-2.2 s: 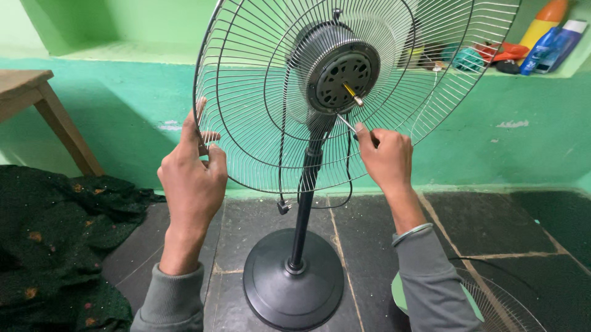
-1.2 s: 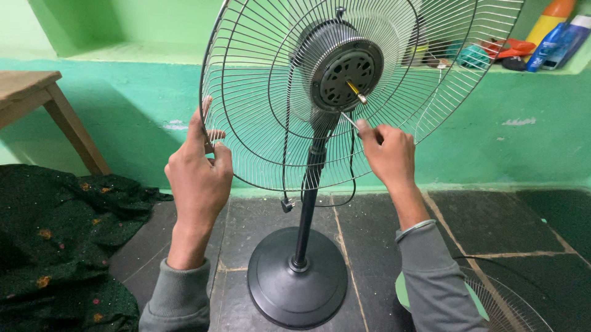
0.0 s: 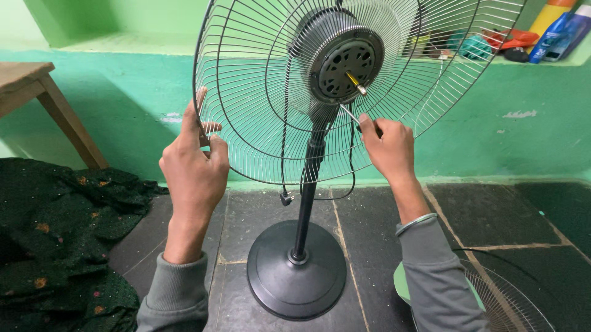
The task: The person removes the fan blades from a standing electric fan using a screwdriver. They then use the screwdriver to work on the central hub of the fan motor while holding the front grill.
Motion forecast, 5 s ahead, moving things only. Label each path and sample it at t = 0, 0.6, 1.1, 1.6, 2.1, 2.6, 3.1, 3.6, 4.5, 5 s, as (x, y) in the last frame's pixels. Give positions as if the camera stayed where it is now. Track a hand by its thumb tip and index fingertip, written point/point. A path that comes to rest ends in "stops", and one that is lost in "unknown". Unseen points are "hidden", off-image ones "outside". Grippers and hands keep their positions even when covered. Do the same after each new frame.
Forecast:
black-handled screwdriver: (360, 124) (360, 122) (359, 122) (360, 126) (360, 122) (362, 123) (356, 125) (351, 129) (353, 116) (354, 148)
right hand: (360, 117)/(370, 139) (351, 124)/(372, 129) (355, 117)/(367, 134) (359, 116)/(365, 140) (358, 118)/(370, 136) (352, 122)/(372, 132) (353, 119)/(366, 129) (349, 125)/(348, 142) (348, 123)/(366, 127) (358, 149)/(343, 157)

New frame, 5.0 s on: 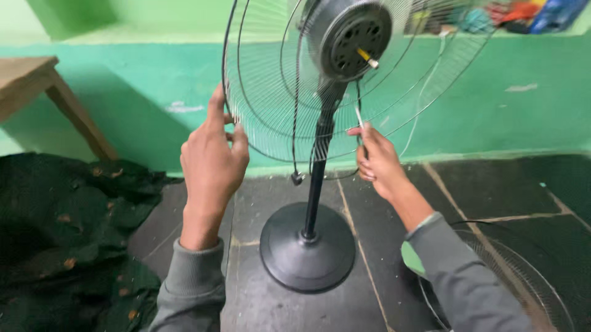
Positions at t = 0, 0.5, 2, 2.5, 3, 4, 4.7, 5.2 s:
black-handled screwdriver: (362, 130) (352, 210) (334, 236) (348, 209) (364, 98) (344, 87) (344, 91) (340, 80)
left hand: (238, 132)/(220, 84) (250, 210)/(246, 194) (320, 321)/(315, 318) (214, 215)/(214, 223) (189, 128)/(184, 109) (238, 122)/(223, 82) (239, 127)/(227, 91) (239, 126)/(230, 94)
right hand: (366, 130)/(351, 139) (353, 204)/(345, 210) (342, 228)/(326, 238) (357, 198)/(338, 207) (368, 92)/(354, 105) (340, 94)/(338, 68) (349, 78)/(336, 93) (333, 82)/(340, 82)

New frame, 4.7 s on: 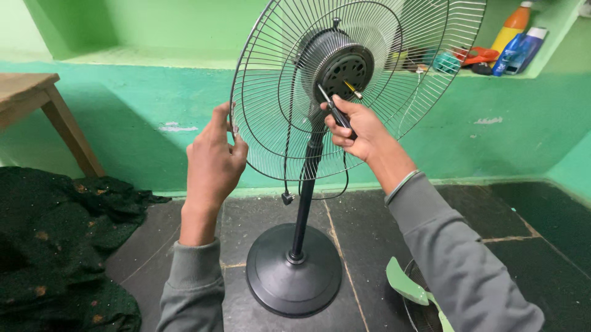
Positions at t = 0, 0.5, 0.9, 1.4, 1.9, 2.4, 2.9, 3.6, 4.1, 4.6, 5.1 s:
black-handled screwdriver: (333, 108) (330, 98) (333, 107) (329, 97) (328, 95) (333, 95) (335, 95) stops
right hand: (338, 96)/(326, 109) (324, 100)/(330, 99) (334, 99)/(328, 113) (328, 94)/(322, 101) (326, 94)/(325, 93) (331, 92)/(332, 115) (332, 92)/(344, 111) (330, 89)/(348, 104) (328, 89)/(347, 108) (329, 98)/(345, 112) (327, 98)/(347, 98)

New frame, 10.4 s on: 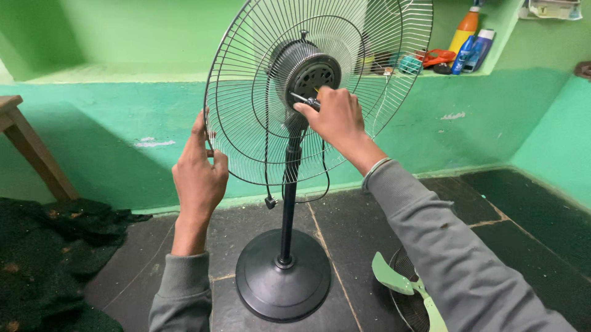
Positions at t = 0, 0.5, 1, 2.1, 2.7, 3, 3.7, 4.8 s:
right hand: (298, 106)/(322, 107) (302, 102)/(325, 111) (303, 101)/(327, 106) (306, 103)/(324, 107) (311, 105)/(321, 110) (307, 109)/(321, 100) (302, 107)/(324, 113) (306, 101)/(325, 115)

